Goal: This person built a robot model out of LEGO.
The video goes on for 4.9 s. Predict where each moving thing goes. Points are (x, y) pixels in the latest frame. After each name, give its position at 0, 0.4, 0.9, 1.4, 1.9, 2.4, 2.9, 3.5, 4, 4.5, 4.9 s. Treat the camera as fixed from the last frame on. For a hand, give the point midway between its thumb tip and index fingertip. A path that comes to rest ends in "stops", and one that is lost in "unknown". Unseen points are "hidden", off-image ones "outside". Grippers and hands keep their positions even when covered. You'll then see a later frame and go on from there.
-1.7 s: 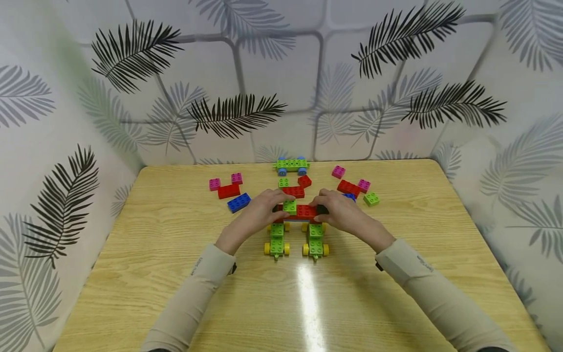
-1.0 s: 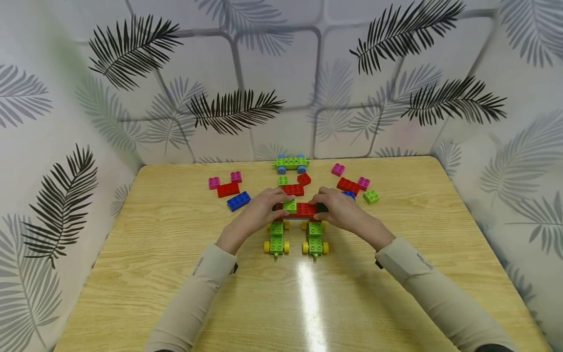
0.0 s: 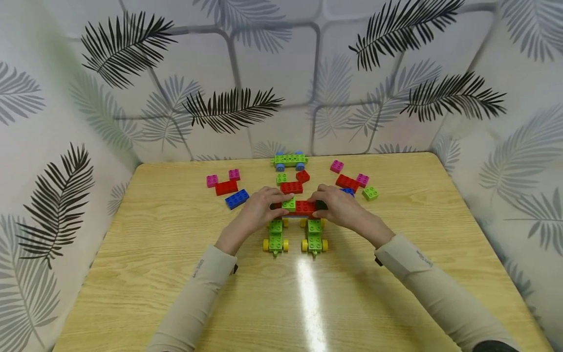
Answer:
small light green square brick: (369, 194) (369, 194) (368, 194) (367, 195) (369, 193) (370, 195) (342, 184) (306, 201) (302, 203) stops
right hand: (310, 208) (310, 208) (322, 188) (360, 186) (359, 192) (360, 194) (333, 186) (302, 202) (297, 202) stops

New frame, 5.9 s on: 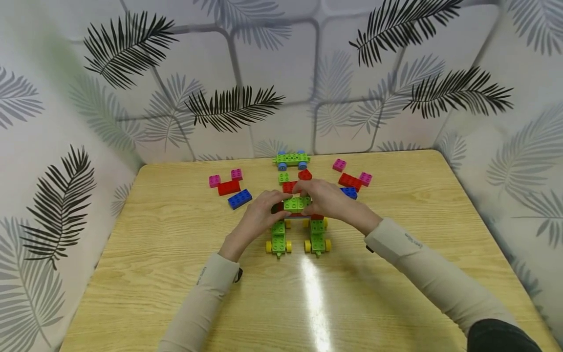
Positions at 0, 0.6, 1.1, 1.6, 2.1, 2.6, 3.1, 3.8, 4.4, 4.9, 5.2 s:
blue rectangular brick: (349, 193) (349, 193) (349, 193) (344, 195) (342, 194) (306, 185) (290, 200) (291, 201) (289, 198) (287, 191) (288, 192)
right hand: (298, 203) (298, 202) (319, 181) (340, 193) (338, 192) (307, 187) (294, 200) (294, 203) (293, 199) (301, 196) (300, 197)

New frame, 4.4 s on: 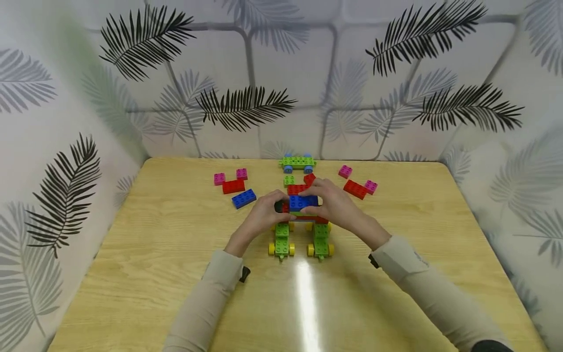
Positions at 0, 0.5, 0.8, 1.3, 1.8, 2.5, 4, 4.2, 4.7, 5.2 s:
blue rectangular brick: (244, 198) (244, 198) (244, 198) (244, 198) (244, 198) (247, 198) (304, 198) stops
left hand: (294, 206) (293, 203) (293, 203) (294, 206) (265, 187) (250, 196) (302, 198) stops

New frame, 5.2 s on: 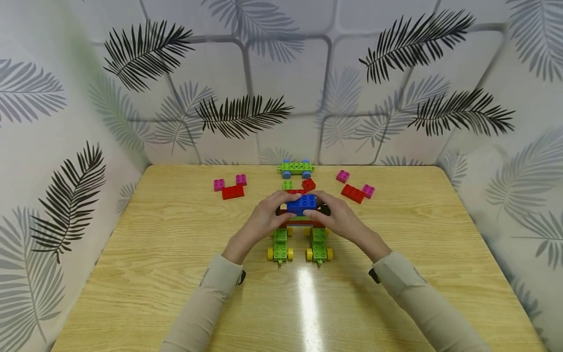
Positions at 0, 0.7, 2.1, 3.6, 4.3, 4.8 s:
red rectangular brick: (353, 194) (353, 194) (353, 194) (353, 194) (346, 198) (334, 182)
right hand: (304, 203) (306, 205) (306, 206) (336, 185) (341, 197) (324, 181)

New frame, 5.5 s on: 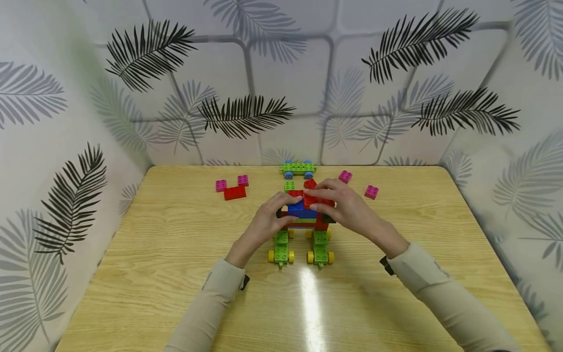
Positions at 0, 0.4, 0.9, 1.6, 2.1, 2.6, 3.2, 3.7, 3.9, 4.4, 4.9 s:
red rectangular brick: (235, 193) (235, 193) (235, 193) (235, 193) (235, 193) (235, 193) (241, 192) (243, 200) (244, 199) (272, 189) (287, 200)
left hand: (300, 208) (300, 207) (300, 206) (300, 205) (299, 205) (261, 181) (249, 190) (249, 197) (250, 196) (280, 186) (298, 198)

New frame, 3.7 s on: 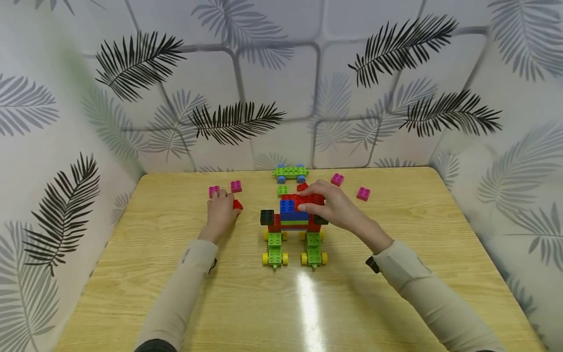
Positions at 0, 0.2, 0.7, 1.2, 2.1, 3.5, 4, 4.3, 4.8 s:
red rectangular brick: (236, 204) (236, 203) (261, 193) (276, 203) (279, 203) stops
left hand: (243, 201) (243, 200) (271, 189) (289, 201) stops

